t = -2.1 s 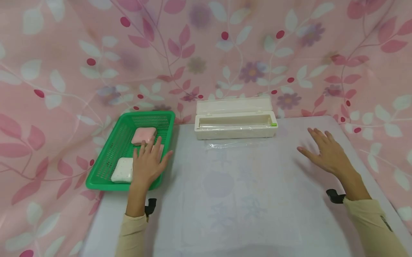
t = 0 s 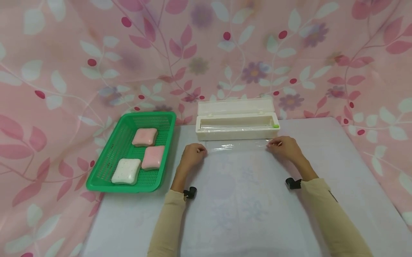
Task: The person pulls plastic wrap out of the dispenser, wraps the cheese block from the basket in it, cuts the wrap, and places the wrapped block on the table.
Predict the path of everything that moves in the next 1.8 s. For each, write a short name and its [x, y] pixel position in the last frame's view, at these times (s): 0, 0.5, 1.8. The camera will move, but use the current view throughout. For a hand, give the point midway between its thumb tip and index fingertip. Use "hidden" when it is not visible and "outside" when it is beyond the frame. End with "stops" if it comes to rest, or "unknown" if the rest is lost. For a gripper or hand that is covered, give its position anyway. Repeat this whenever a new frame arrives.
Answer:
clear plastic wrap sheet: [237, 145] [237, 133] [237, 106]
left hand: [204, 152] [199, 140] [197, 94]
right hand: [268, 146] [276, 133] [274, 87]

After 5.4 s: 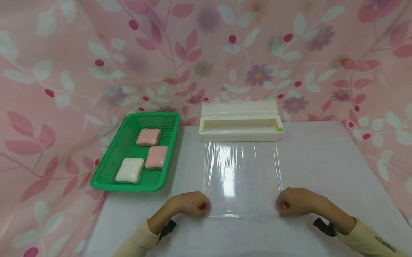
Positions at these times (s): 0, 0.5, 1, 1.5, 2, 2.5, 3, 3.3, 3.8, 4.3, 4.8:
pink cheese block: [156, 157] [156, 157] [156, 157] [156, 157] [158, 157] [154, 148] [163, 142] [183, 148] [228, 165] [243, 176] [243, 177]
left hand: [201, 214] [202, 219] [162, 166] [153, 154] [156, 156] [150, 149] [158, 144] [179, 150] [224, 166] [239, 177] [239, 179]

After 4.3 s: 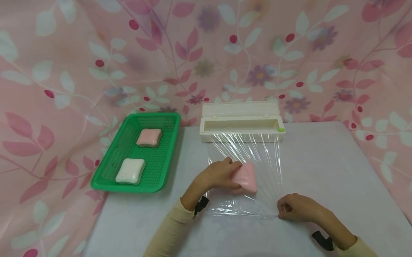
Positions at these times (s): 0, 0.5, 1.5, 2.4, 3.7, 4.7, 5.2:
pink cheese block: [244, 178] [244, 179] [243, 177] [243, 177] [243, 173] [241, 150] [240, 145]
clear plastic wrap sheet: [244, 176] [244, 176] [244, 176] [243, 169] [242, 167] [243, 147] [241, 142]
left hand: [239, 178] [239, 180] [207, 212] [209, 175] [234, 187] [230, 145] [229, 138]
right hand: [281, 219] [280, 219] [281, 219] [279, 174] [252, 182] [249, 145] [247, 138]

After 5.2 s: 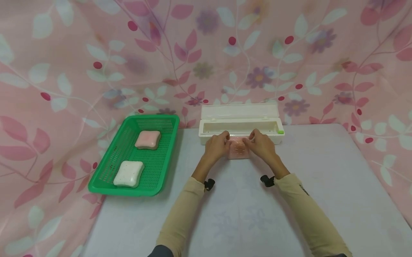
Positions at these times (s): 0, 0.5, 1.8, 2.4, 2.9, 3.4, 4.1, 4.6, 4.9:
clear plastic wrap sheet: [239, 146] [239, 149] [260, 139] stops
green slide cutter: [281, 132] [281, 132] [282, 131] [283, 132] [277, 131] [224, 132] [202, 132] [202, 133] hidden
left hand: [228, 140] [228, 139] [277, 129] [280, 132] [273, 132] [222, 133] [199, 134] [199, 134] [205, 133]
right hand: [246, 140] [254, 138] [277, 133] stops

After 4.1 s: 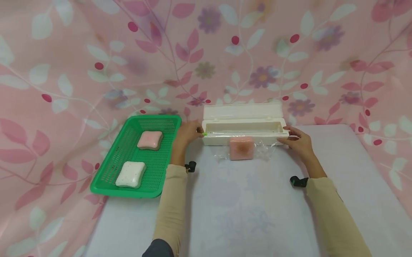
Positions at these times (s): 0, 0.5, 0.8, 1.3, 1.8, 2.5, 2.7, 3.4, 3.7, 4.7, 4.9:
pink cheese block: [241, 148] [241, 148] [241, 148] [241, 148] [241, 148] [242, 149] [242, 150] [246, 169] [243, 185] [245, 192] [245, 192]
clear plastic wrap sheet: [242, 148] [242, 148] [242, 148] [242, 147] [242, 148] [242, 148] [242, 149] [248, 171] [243, 188] [245, 195] [245, 195]
left hand: [201, 135] [201, 135] [207, 134] [212, 137] [214, 144] [224, 148] [227, 147] [241, 152] [246, 169] [231, 210] [233, 221]
right hand: [281, 133] [281, 133] [281, 134] [277, 137] [275, 142] [259, 152] [255, 152] [252, 185] [247, 208] [254, 224] [249, 222]

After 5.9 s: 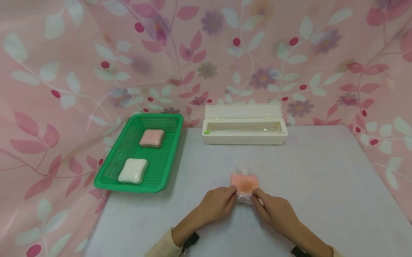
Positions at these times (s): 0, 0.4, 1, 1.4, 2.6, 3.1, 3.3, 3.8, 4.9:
left hand: [234, 199] [233, 196] [235, 192] [242, 196] [241, 196] [236, 190] [234, 185] [233, 186] [234, 194]
right hand: [252, 200] [250, 196] [257, 187] [265, 174] [270, 173] [270, 175] [271, 176] [270, 179] [250, 195]

